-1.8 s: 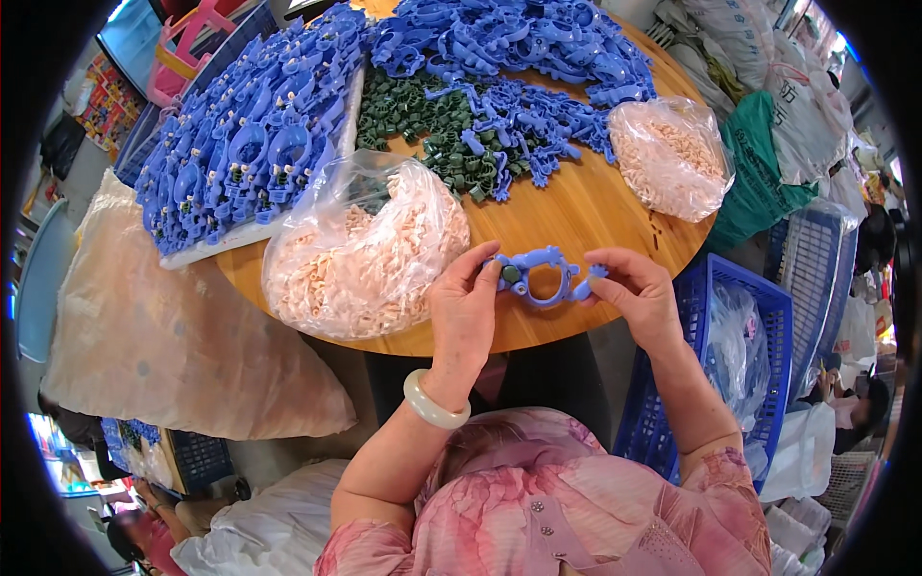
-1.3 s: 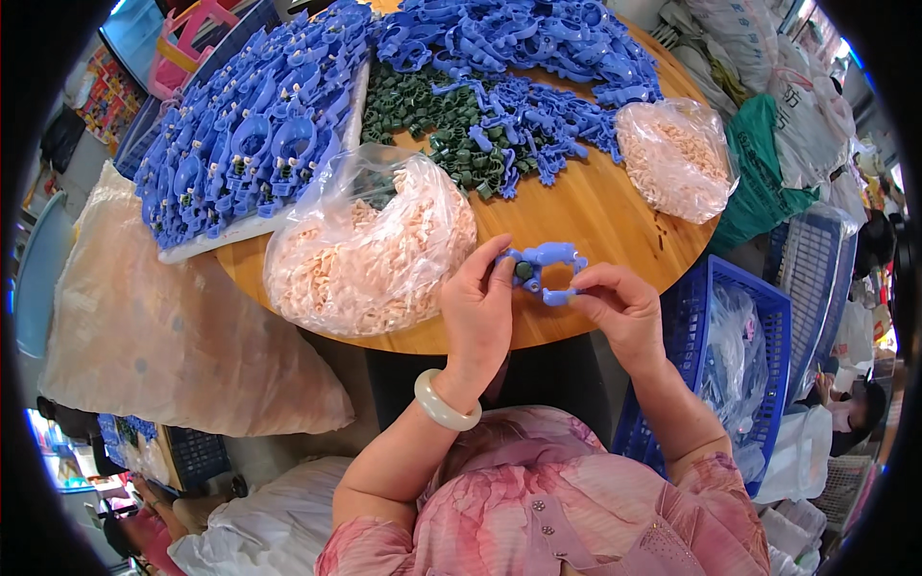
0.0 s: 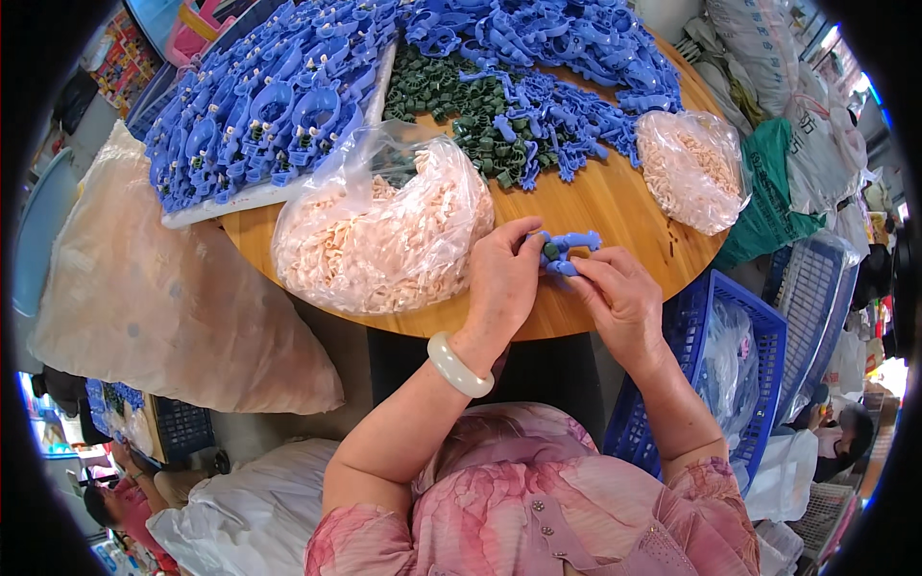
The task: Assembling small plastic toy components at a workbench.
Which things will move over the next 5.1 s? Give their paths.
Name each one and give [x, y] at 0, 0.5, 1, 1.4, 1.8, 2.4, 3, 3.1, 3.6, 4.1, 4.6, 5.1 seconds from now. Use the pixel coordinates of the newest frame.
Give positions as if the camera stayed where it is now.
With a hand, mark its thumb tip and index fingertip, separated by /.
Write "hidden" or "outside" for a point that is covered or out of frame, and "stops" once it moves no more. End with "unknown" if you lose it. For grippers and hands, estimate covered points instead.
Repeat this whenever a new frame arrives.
blue ring-shaped toy body: [566, 249] [571, 253] [576, 251] [578, 242] [593, 238] [579, 146] [285, 1] outside outside hidden hidden hidden
small blue toy arm: [565, 268] [570, 268] [571, 264] [579, 266] [599, 258] [581, 175] hidden hidden hidden hidden hidden hidden
left hand: [537, 234]/[537, 223] [546, 238]/[543, 226] [548, 234]/[547, 221] [543, 229]/[547, 198] [561, 235]/[579, 197] [548, 178]/[550, 122] [296, 4]/outside outside outside [348, 3]/[328, 2] [499, 49]/[506, 32] [512, 61]/[502, 40]
right hand: [575, 282]/[577, 266] [585, 281]/[589, 266] [587, 280]/[587, 265] [623, 266]/[638, 241] [612, 260]/[620, 227] [628, 217]/[632, 186] [617, 231]/[612, 211] [615, 229]/[611, 212] [608, 232]/[608, 223] [611, 232]/[609, 224] [610, 237]/[604, 226] [611, 221]/[610, 214]

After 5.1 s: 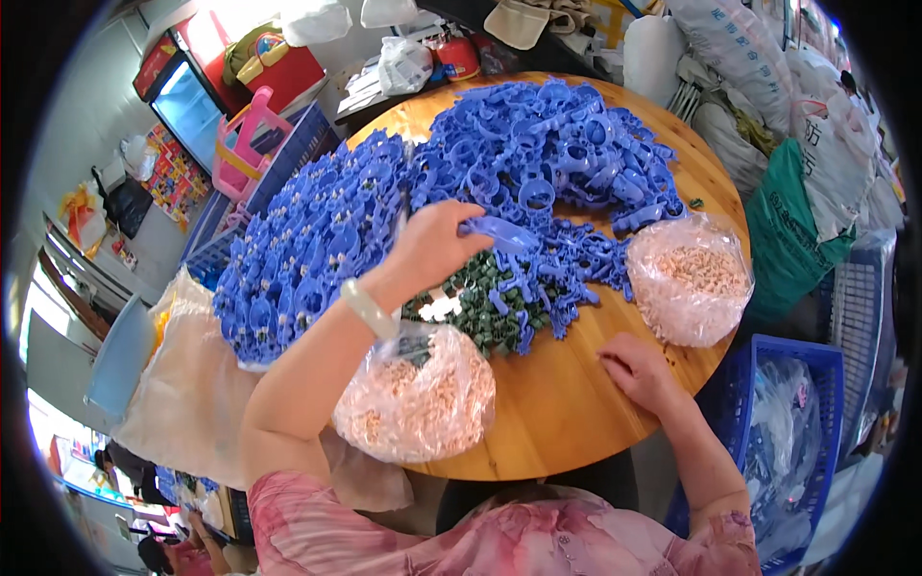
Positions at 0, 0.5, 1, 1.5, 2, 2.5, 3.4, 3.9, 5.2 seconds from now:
blue ring-shaped toy body: [501, 233] [563, 407] [521, 419] [508, 426] [502, 422] [506, 418] [521, 414] [528, 408] [544, 413]
small dark green plastic piece: hidden hidden hidden [518, 349] [549, 376] [548, 374] [536, 427] [534, 434] [547, 434]
left hand: [488, 243]/[479, 217] [544, 439]/[550, 400] [497, 421]/[526, 399] [485, 439]/[513, 407] [476, 434]/[507, 401] [486, 432]/[507, 399] [523, 444]/[526, 392] [512, 429]/[535, 392] [527, 424]/[549, 391]
right hand: [606, 362]/[604, 355] [582, 382]/[570, 364] [528, 379]/[517, 358] [536, 367]/[528, 361] [567, 385]/[563, 376] [556, 386]/[555, 378] [542, 448]/[540, 438] [551, 431]/[548, 423] [433, 364]/[427, 367]

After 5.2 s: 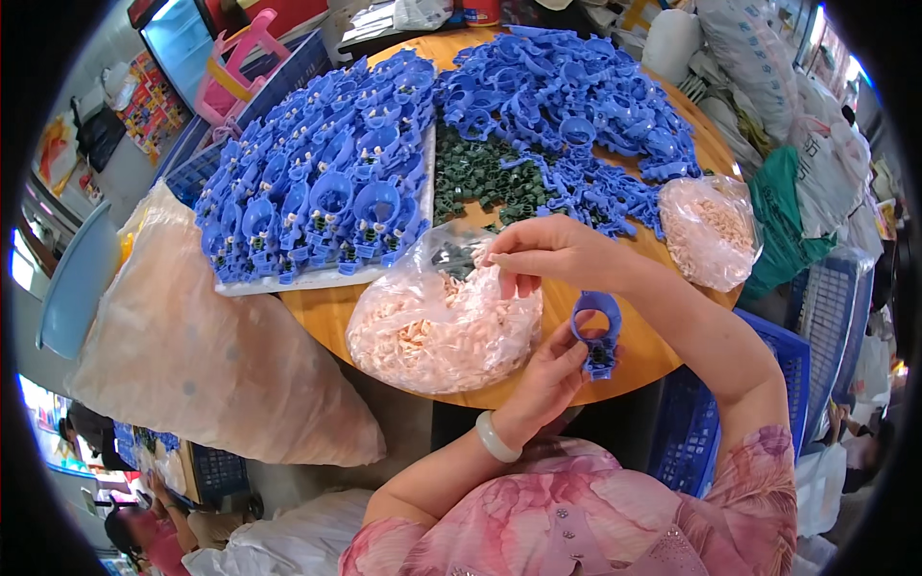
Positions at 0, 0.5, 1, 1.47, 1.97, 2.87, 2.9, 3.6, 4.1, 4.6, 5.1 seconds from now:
blue ring-shaped toy body: [596, 333] [588, 327] [591, 329] [585, 335] [581, 340] [584, 350] [584, 350] [595, 339] [597, 335] [589, 333] [586, 332]
small pale pink plastic peg: [486, 258] [610, 304] [612, 332] [603, 347] [598, 361] [596, 368] [596, 368] [587, 359] stops
small pale pink plastic peg: hidden hidden hidden hidden hidden hidden hidden hidden hidden [650, 294] [622, 331]
left hand: [583, 342]/[597, 312] [575, 340]/[588, 309] [576, 345]/[587, 312] [586, 364]/[583, 312] [593, 375]/[582, 318] [599, 383]/[584, 323] [599, 384]/[585, 323] [585, 358]/[601, 323] stops
right hand: [503, 264]/[488, 270] [616, 317]/[607, 303] [624, 348]/[622, 337] [619, 359]/[617, 349] [612, 365]/[611, 346] [609, 371]/[613, 363] [607, 371]/[612, 365] [714, 219]/[714, 211] [709, 209]/[712, 207] [658, 297]/[647, 289] [637, 335]/[635, 307]

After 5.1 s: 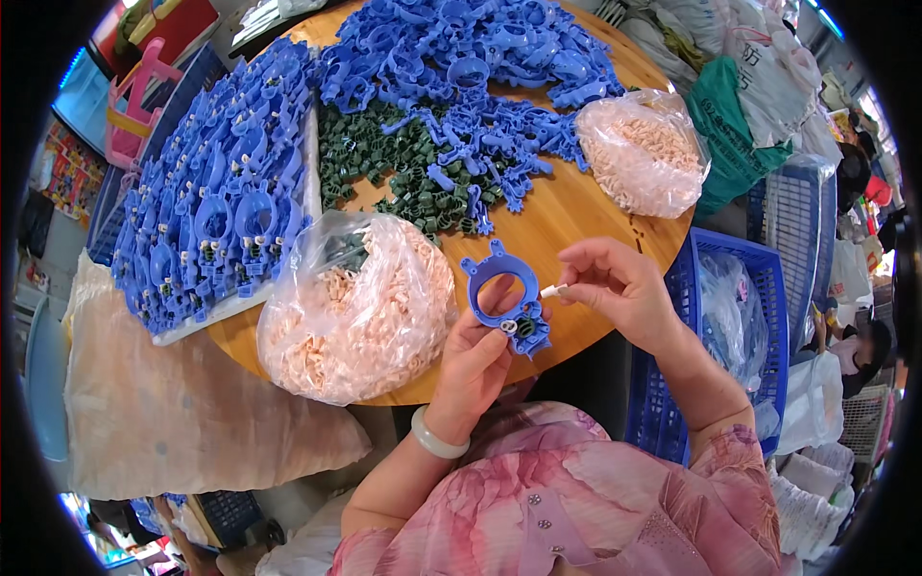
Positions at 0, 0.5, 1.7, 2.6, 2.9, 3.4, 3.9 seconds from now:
blue ring-shaped toy body: [509, 300] [509, 311] [515, 316] [530, 312] [536, 311] [554, 293] [535, 299]
small dark green plastic piece: [524, 327] [535, 325] [537, 324] [539, 343] [534, 343] [524, 326] [515, 310]
small pale pink plastic peg: [509, 327] [522, 335] [531, 337] [523, 338] [519, 328] hidden hidden
small pale pink plastic peg: [550, 291] [538, 308] [535, 311] [550, 326] [549, 330] hidden hidden
left hand: [502, 329]/[509, 279] [522, 346]/[503, 282] [532, 353]/[502, 286] [521, 339]/[532, 288] [499, 323]/[495, 284] [551, 355]/[574, 327] [500, 301]/[500, 268]
right hand: [570, 292]/[561, 260] [554, 315]/[549, 285] [548, 322]/[537, 304] [556, 275]/[557, 255] [544, 271]/[544, 262] [558, 268]/[557, 263] [554, 292]/[553, 287]

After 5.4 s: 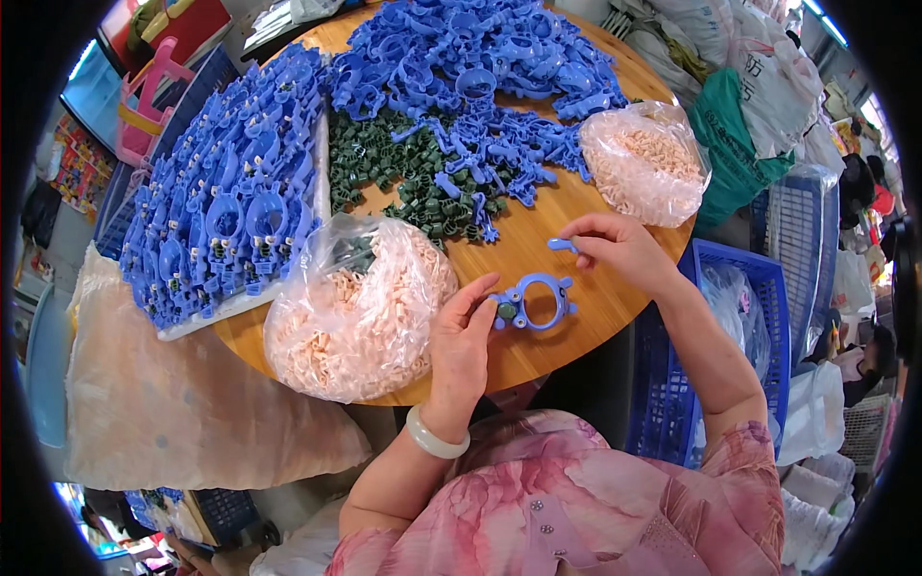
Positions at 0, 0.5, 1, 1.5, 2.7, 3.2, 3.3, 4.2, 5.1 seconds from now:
small blue toy arm: [563, 246] [529, 293] [526, 288] [528, 291] [528, 294] stops
left hand: [491, 301]/[495, 277] [496, 299]/[499, 277] [497, 298]/[502, 277] [502, 296]/[506, 274] [504, 296]/[505, 274] stops
right hand: [575, 246]/[565, 241] [539, 289]/[533, 284] [533, 275]/[531, 278] [538, 282]/[536, 284] [547, 293]/[530, 278] [550, 296]/[532, 280] [550, 296]/[532, 281] [553, 297]/[538, 282] [557, 300]/[544, 286]

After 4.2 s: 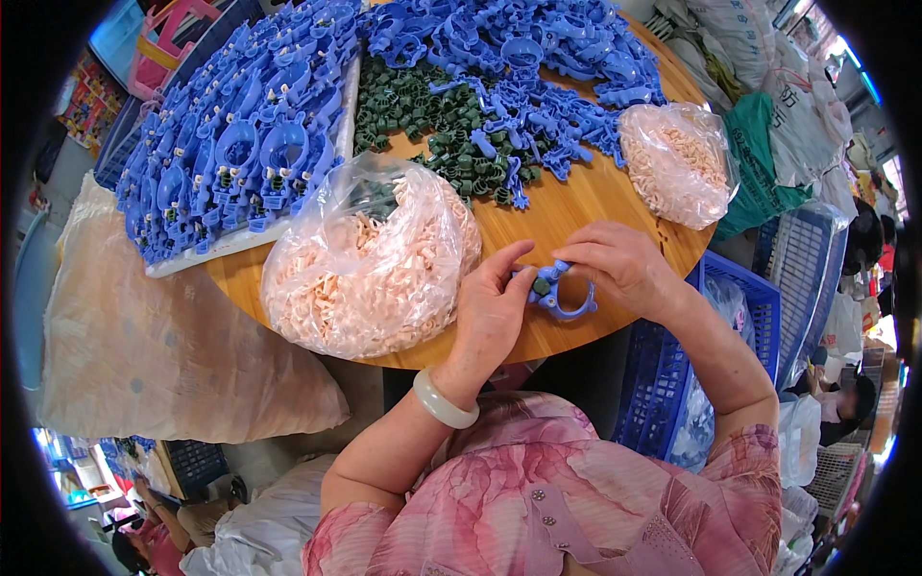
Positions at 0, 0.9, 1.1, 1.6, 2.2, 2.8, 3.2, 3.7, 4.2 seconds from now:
blue ring-shaped toy body: [559, 292] [561, 294] [561, 295] [558, 292] [561, 288] [557, 280] [557, 280] [555, 276] [553, 274]
small blue toy arm: [514, 181] [514, 181] [514, 181] [514, 181] [524, 187] [604, 265] [614, 271] [563, 300] [555, 290]
right hand: [576, 274]/[564, 257] [582, 278]/[571, 262] [585, 283]/[571, 266] [576, 282]/[569, 265] [537, 200]/[537, 187] [613, 267]/[605, 257] [617, 276]/[614, 263] [569, 312]/[562, 299] [572, 289]/[566, 294]

